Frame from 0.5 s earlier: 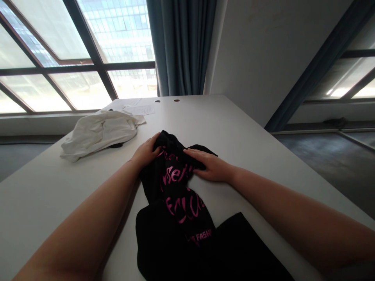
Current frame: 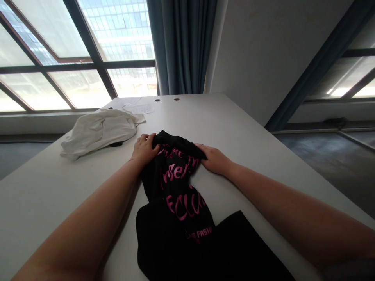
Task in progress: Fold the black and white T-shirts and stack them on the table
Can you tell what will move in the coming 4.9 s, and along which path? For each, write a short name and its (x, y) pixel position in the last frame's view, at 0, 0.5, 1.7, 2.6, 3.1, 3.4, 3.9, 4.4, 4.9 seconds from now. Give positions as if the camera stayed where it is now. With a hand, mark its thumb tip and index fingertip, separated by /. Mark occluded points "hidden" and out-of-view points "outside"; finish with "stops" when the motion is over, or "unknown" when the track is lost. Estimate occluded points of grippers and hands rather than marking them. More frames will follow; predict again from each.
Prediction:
black T-shirt with pink lettering: (185, 206) (185, 206) (185, 203) (187, 202) stops
left hand: (159, 145)/(155, 134) (158, 145)/(156, 139) (151, 144)/(150, 141) (154, 146)/(153, 137) unknown
right hand: (201, 158)/(188, 146) (201, 159)/(189, 149) (207, 150)/(200, 144) (228, 133)/(231, 118) (237, 130)/(245, 116) (255, 128)/(259, 126) (253, 128)/(255, 124) (223, 146)/(219, 146) (215, 148)/(219, 148)

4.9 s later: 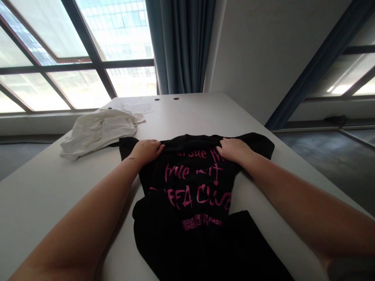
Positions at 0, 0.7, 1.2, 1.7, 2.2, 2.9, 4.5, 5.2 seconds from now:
black T-shirt with pink lettering: (190, 200) (188, 199) (190, 199) (190, 197) (191, 191) stops
left hand: (164, 147)/(160, 150) (168, 142)/(164, 138) (165, 131)/(159, 127) (162, 132)/(157, 128) (142, 146)/(140, 141) (141, 147)/(137, 141) (141, 147)/(137, 141) (139, 150)/(131, 144)
right hand: (215, 147)/(219, 147) (204, 133)/(210, 127) (204, 129)/(207, 123) (208, 131)/(206, 127) (235, 139)/(231, 135) (285, 148)/(279, 144) unknown

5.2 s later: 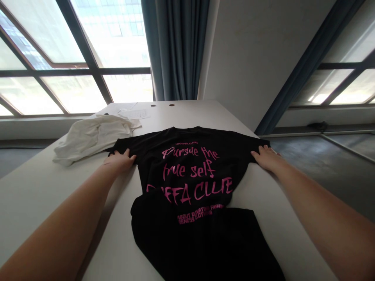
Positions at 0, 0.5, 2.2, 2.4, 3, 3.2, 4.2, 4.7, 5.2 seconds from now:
black T-shirt with pink lettering: (189, 193) (189, 193) (189, 193) (188, 195) (187, 200) (188, 202) (191, 200) (192, 196) (190, 193)
left hand: (135, 154)/(127, 149) (125, 149)/(119, 149) (143, 153)/(145, 146) unknown
right hand: (252, 150)/(258, 148) (256, 149)/(258, 147) (234, 153)/(231, 147) unknown

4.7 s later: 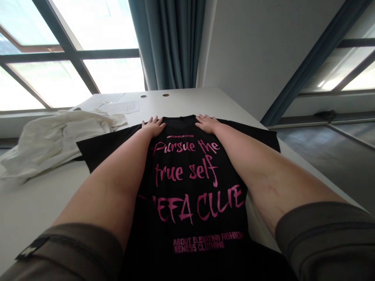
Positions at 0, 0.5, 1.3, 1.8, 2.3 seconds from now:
black T-shirt with pink lettering: (191, 207) (189, 204) (187, 226) (186, 261) (190, 235)
left hand: (166, 124)/(163, 118) (145, 128)/(141, 123) (128, 267)/(141, 248) outside unknown
right hand: (194, 124)/(195, 117) (195, 124)/(195, 117) (246, 239)/(239, 226) outside outside

